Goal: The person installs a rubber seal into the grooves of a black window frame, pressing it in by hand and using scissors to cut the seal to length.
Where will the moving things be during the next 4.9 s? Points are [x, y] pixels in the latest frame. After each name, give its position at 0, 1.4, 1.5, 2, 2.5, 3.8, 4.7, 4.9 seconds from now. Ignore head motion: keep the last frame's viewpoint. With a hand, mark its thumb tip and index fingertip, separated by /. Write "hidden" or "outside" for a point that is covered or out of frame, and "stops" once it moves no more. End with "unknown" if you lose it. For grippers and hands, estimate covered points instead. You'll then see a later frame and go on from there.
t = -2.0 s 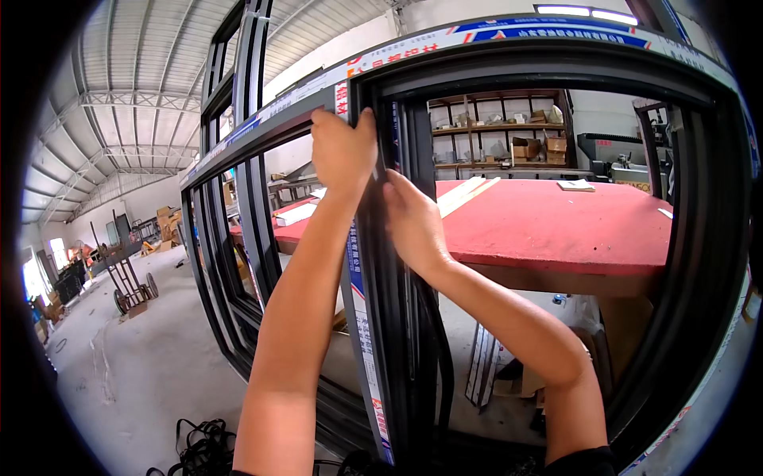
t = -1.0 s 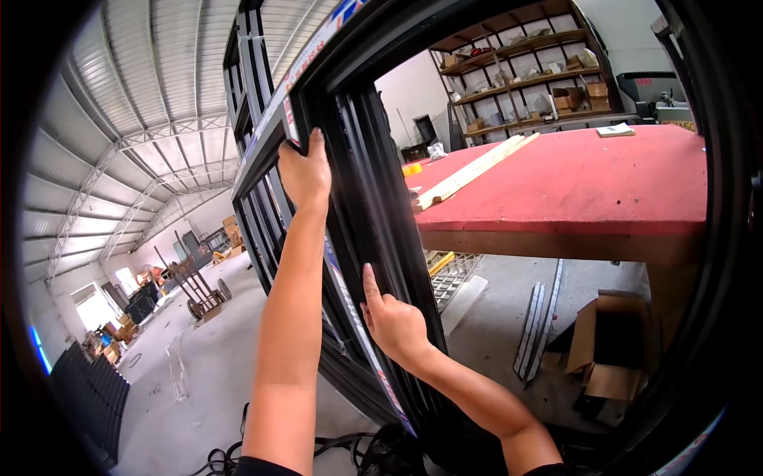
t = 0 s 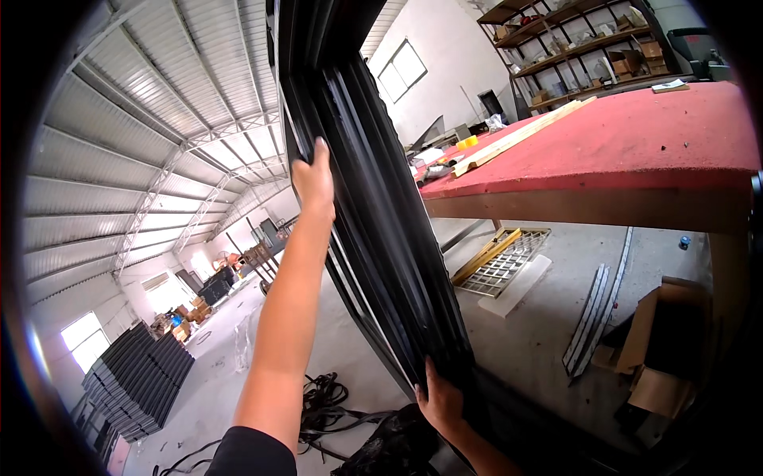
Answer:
black rubber seal strip: [376, 268] [387, 292] [392, 292] [394, 295] [390, 295] [380, 281] [387, 288] [390, 284]
left hand: [319, 143]/[315, 162] [339, 195]/[328, 208] [350, 211]/[336, 217] [355, 221]/[345, 229] [357, 239]/[344, 244] [382, 292]/[363, 290] [402, 322]/[375, 310] [401, 320]/[374, 311]

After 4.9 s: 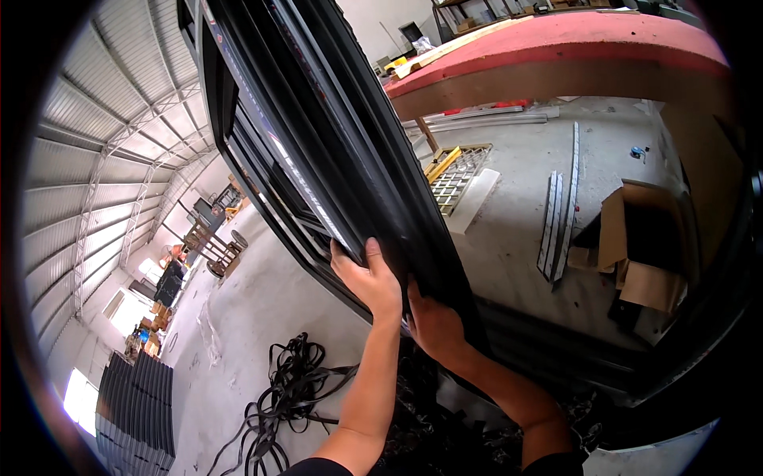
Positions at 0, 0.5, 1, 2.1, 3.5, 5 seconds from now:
black rubber seal strip: [346, 202] [342, 207] [341, 214] [348, 233] [359, 241] [363, 258]
left hand: [369, 240]/[334, 238] [369, 239]/[331, 237] [374, 254]/[338, 252] [393, 280]/[365, 267] [391, 282]/[367, 275] [410, 314]/[382, 297]
right hand: [412, 312]/[412, 280] [414, 312]/[411, 279] [416, 312]/[412, 280] [412, 292]/[432, 248] [415, 301]/[433, 252] [425, 313]/[437, 266]

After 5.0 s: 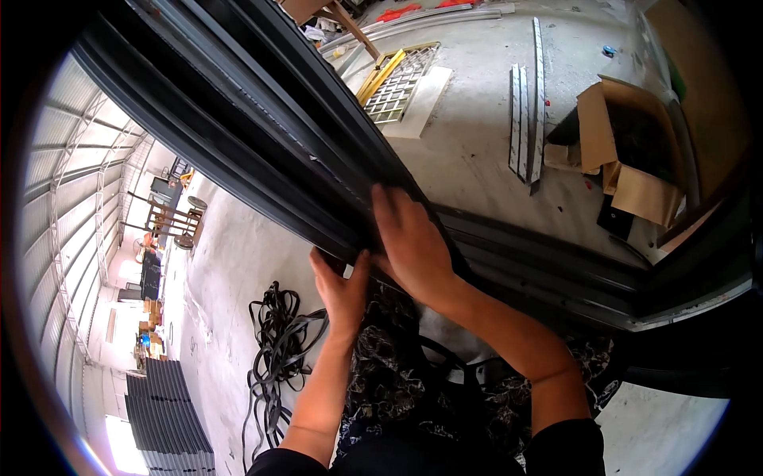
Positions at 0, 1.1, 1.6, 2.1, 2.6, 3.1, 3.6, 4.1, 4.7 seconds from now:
black rubber seal strip: [286, 196] [323, 210] [334, 230] [380, 266] [384, 259] [375, 239] [374, 240] [368, 258] [366, 258]
left hand: [363, 252]/[324, 237] [381, 260]/[347, 238] [367, 264]/[337, 232] [336, 250]/[312, 234] [438, 307]/[444, 303] [437, 296]/[448, 291] [436, 290]/[436, 286] [426, 296]/[427, 293] [428, 298]/[432, 293]
right hand: [380, 249]/[380, 187] [383, 234]/[392, 201] [375, 225]/[388, 195] [449, 318]/[459, 301] [428, 326]/[440, 308] [422, 360]/[427, 352] [425, 343]/[426, 344] [435, 304]/[423, 311] [435, 296]/[418, 303]

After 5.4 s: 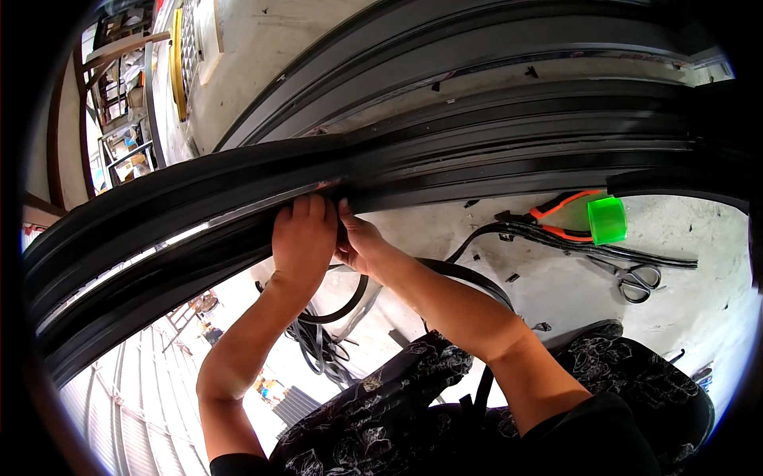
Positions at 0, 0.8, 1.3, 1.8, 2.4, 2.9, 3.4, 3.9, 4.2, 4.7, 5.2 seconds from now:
black rubber seal strip: [209, 252] [207, 252] [214, 249] [212, 250] [208, 252] [207, 252] [195, 246] [188, 254] [172, 263] [157, 267] [151, 266]
left hand: [323, 221]/[323, 208] [322, 225]/[325, 205] [318, 226]/[319, 213] [318, 225]/[318, 215] [323, 223]/[321, 210] [325, 225]/[325, 206] [308, 226]/[310, 201] [299, 226]/[300, 204] [274, 238]/[275, 215] [253, 240]/[254, 222] [256, 236]/[255, 219]
right hand: [342, 198]/[328, 223] [344, 202]/[324, 218] [342, 203]/[328, 221] [342, 203]/[330, 223] [343, 199]/[321, 206] [347, 198]/[326, 196] [351, 191]/[331, 192] [333, 198]/[305, 193] [327, 200]/[302, 200] [310, 205]/[289, 206] [295, 209]/[269, 213]

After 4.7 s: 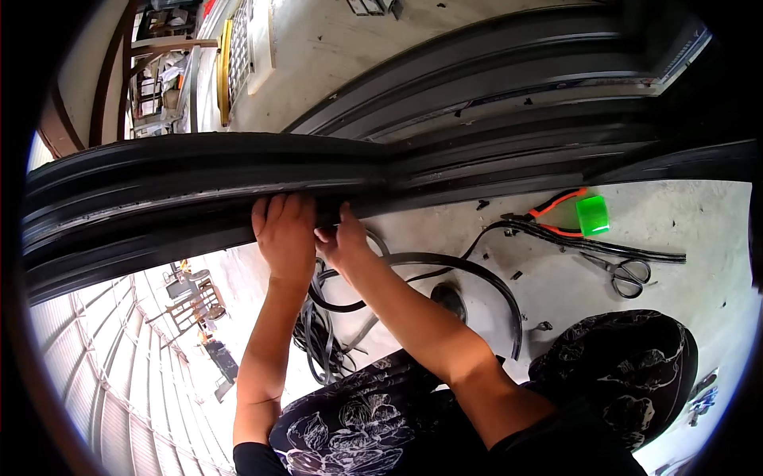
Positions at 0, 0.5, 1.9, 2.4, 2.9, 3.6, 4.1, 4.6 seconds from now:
black rubber seal strip: [203, 224] [198, 220] [198, 227] [196, 224] [196, 226] [196, 224] [178, 230] [176, 231]
left hand: [305, 210]/[308, 196] [308, 207]/[309, 193] [296, 211]/[263, 217] [290, 214]/[264, 214] [298, 213]/[264, 218] [267, 218]/[254, 219] [255, 218]/[238, 221] [226, 250]/[175, 262]
right hand: [349, 201]/[330, 199] [337, 200]/[313, 200] [315, 203]/[309, 205] [306, 207]/[303, 203] [307, 208]/[296, 209] [305, 227]/[301, 216] [281, 246]/[264, 213] [274, 251]/[266, 204]

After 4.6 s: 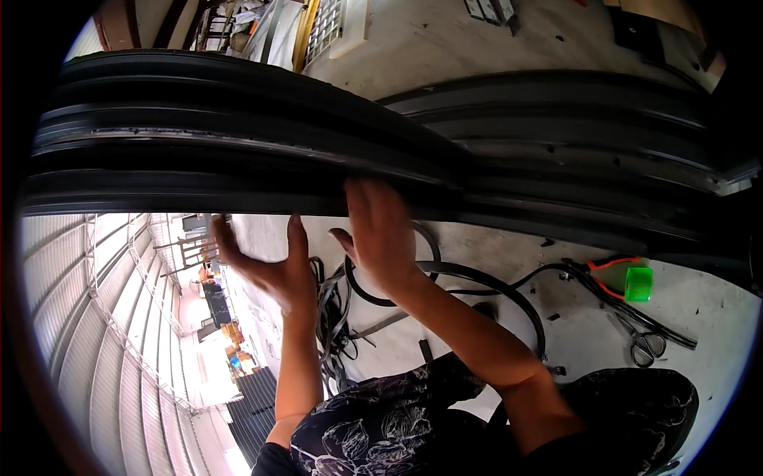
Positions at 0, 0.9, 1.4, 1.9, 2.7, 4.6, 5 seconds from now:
black rubber seal strip: [238, 181] [209, 184] [181, 170] [189, 186] [204, 180] [221, 173] [205, 158]
left hand: [293, 218]/[232, 215] [315, 198]/[324, 177] [274, 194]/[287, 166] [273, 191]/[285, 172] [337, 202]/[350, 178] [307, 190]/[316, 173] [217, 192]/[229, 155]
right hand: [338, 231]/[349, 184] [337, 202]/[338, 179] [307, 206]/[310, 178] [298, 200]/[298, 176] [345, 211]/[356, 184] [382, 217]/[406, 187] [423, 217]/[433, 197]

